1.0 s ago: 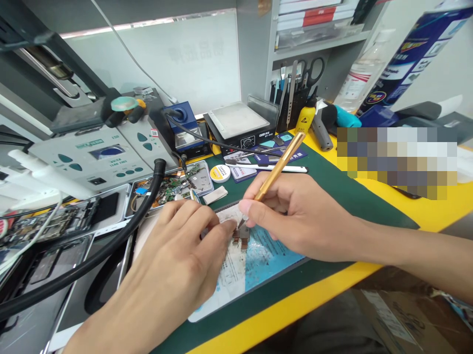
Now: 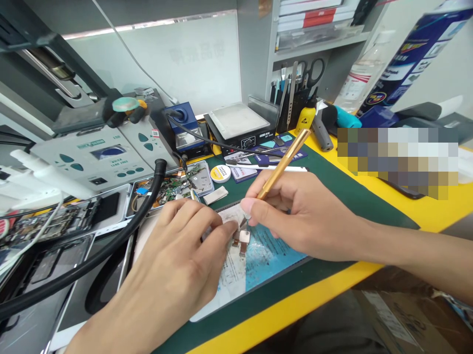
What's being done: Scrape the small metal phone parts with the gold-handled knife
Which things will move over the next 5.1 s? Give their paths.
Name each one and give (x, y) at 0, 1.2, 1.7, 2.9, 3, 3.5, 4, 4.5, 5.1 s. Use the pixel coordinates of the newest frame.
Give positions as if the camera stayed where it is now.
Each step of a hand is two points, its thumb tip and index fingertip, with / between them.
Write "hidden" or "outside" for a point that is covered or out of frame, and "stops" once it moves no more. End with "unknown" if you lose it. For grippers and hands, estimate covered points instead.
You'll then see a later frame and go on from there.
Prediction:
gold-handled knife: (275, 176) (284, 150) (296, 179) (272, 175) stops
small metal phone part with flex cable: (242, 238) (242, 240) (245, 240) (234, 222) (234, 222) (235, 221) (234, 217) stops
left hand: (226, 236)/(237, 230) (230, 245)/(244, 235) (230, 240)/(242, 231) (216, 230)/(231, 222) (216, 230)/(231, 222) (217, 225)/(228, 220) (210, 221)/(222, 201) (209, 222)/(226, 215) (209, 222)/(222, 212)
right hand: (244, 204)/(251, 215) (270, 168)/(279, 189) (300, 185)/(317, 190) (240, 232)/(234, 235) (240, 232)/(233, 235) (241, 228)/(230, 229) (240, 223)/(232, 226) (235, 227)/(228, 226) (233, 231)/(232, 228)

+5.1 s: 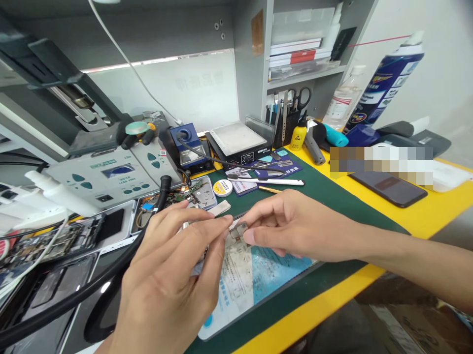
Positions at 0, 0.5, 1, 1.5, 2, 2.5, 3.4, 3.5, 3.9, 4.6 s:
left hand: (218, 235)/(230, 226) (219, 237)/(233, 227) (222, 239)/(236, 231) (222, 241)/(239, 233) (224, 241)/(238, 238) (224, 246)/(241, 244) (228, 243)/(238, 245) (228, 245)/(238, 245) (227, 244)/(237, 247) (233, 241)/(240, 247)

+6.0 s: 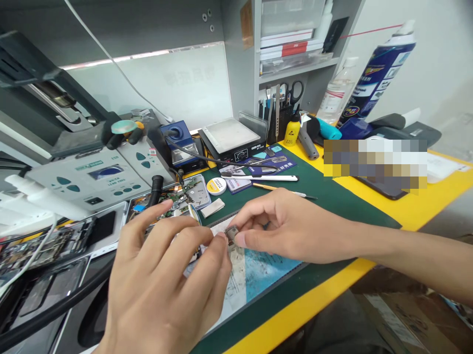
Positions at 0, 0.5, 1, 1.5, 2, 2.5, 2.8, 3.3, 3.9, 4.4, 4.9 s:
left hand: (224, 244)/(225, 253) (222, 242)/(227, 251) (216, 243)/(227, 244) (220, 242)/(227, 244) (222, 241)/(228, 246) (223, 243)/(226, 252) (223, 241)/(226, 251) (223, 243)/(224, 251) (219, 244)/(229, 241) stops
right hand: (237, 243)/(230, 243) (238, 240)/(225, 239) (237, 239)/(226, 238) (237, 242)/(228, 247) (238, 241)/(227, 244) (236, 241)/(223, 239) (236, 242)/(223, 238) (238, 242)/(224, 241) (236, 245)/(232, 248) (234, 248)/(235, 249) (236, 247)/(233, 255)

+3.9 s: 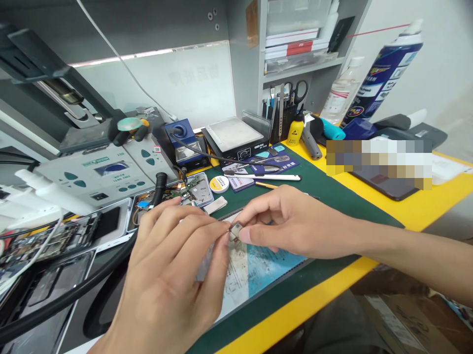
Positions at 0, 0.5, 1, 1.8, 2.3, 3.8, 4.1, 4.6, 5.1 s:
small metal phone part with flex cable: (235, 231) (236, 234) (236, 236) (236, 240) (235, 238) (234, 243) (234, 247) (234, 247) (229, 242)
left hand: (223, 240)/(232, 237) (221, 239)/(234, 234) (223, 239)/(236, 237) (225, 243)/(233, 242) (223, 238)/(230, 239) (216, 239)/(230, 235) (215, 239)/(231, 235) (218, 239)/(233, 234) (219, 254)/(219, 257)
right hand: (239, 241)/(235, 244) (238, 244)/(239, 246) (240, 243)/(236, 251) (239, 246)/(238, 252) (241, 242)/(230, 246) (241, 250)/(228, 250) (242, 255)/(230, 258) (240, 262)/(234, 263) (239, 242)/(217, 241)

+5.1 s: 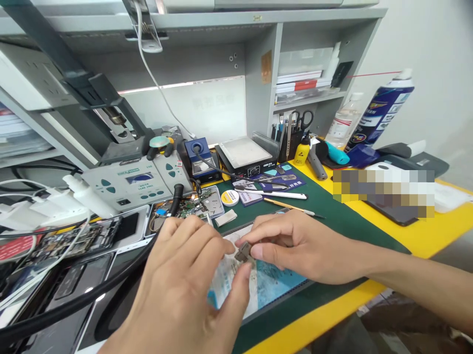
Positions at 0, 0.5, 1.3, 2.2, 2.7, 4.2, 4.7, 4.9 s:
small metal phone part with flex cable: (243, 252) (240, 243) (238, 248) (238, 233) stops
left hand: (235, 261)/(235, 263) (233, 251)/(241, 251) (229, 252)/(236, 252) (228, 244)/(239, 245) (230, 244)/(234, 238) (226, 239)/(219, 230) (229, 243)/(225, 233) (229, 243)/(225, 232)
right hand: (253, 252)/(232, 250) (249, 249)/(233, 235) (251, 248)/(240, 248) (253, 240)/(245, 239) (254, 240)/(244, 237) (249, 240)/(241, 236) (250, 236)/(242, 237) (251, 236)/(243, 237)

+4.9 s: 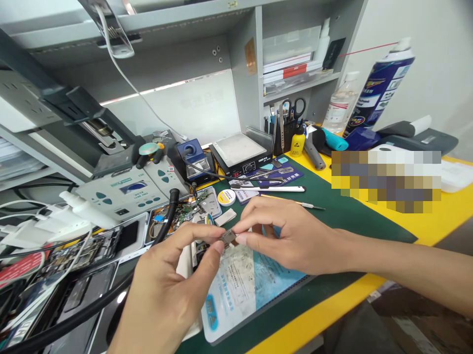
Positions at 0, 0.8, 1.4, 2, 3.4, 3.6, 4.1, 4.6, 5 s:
small metal phone part with flex cable: (228, 237) (229, 239) (229, 241) (230, 241) (224, 250) (224, 251) (224, 245) (216, 239) (226, 247)
left hand: (221, 246)/(218, 235) (223, 246)/(225, 234) (221, 249)/(220, 238) (221, 247)/(227, 236) (220, 254)/(224, 247) (220, 254)/(228, 248) (220, 252)/(225, 244) (219, 246)/(221, 236) (223, 253)/(227, 244)
right hand: (243, 238)/(235, 240) (242, 241)/(232, 238) (242, 245)/(229, 240) (244, 247)/(233, 243) (244, 249)/(226, 233) (241, 258)/(223, 245) (242, 244)/(239, 250) (246, 240)/(239, 245) (248, 226)/(247, 233)

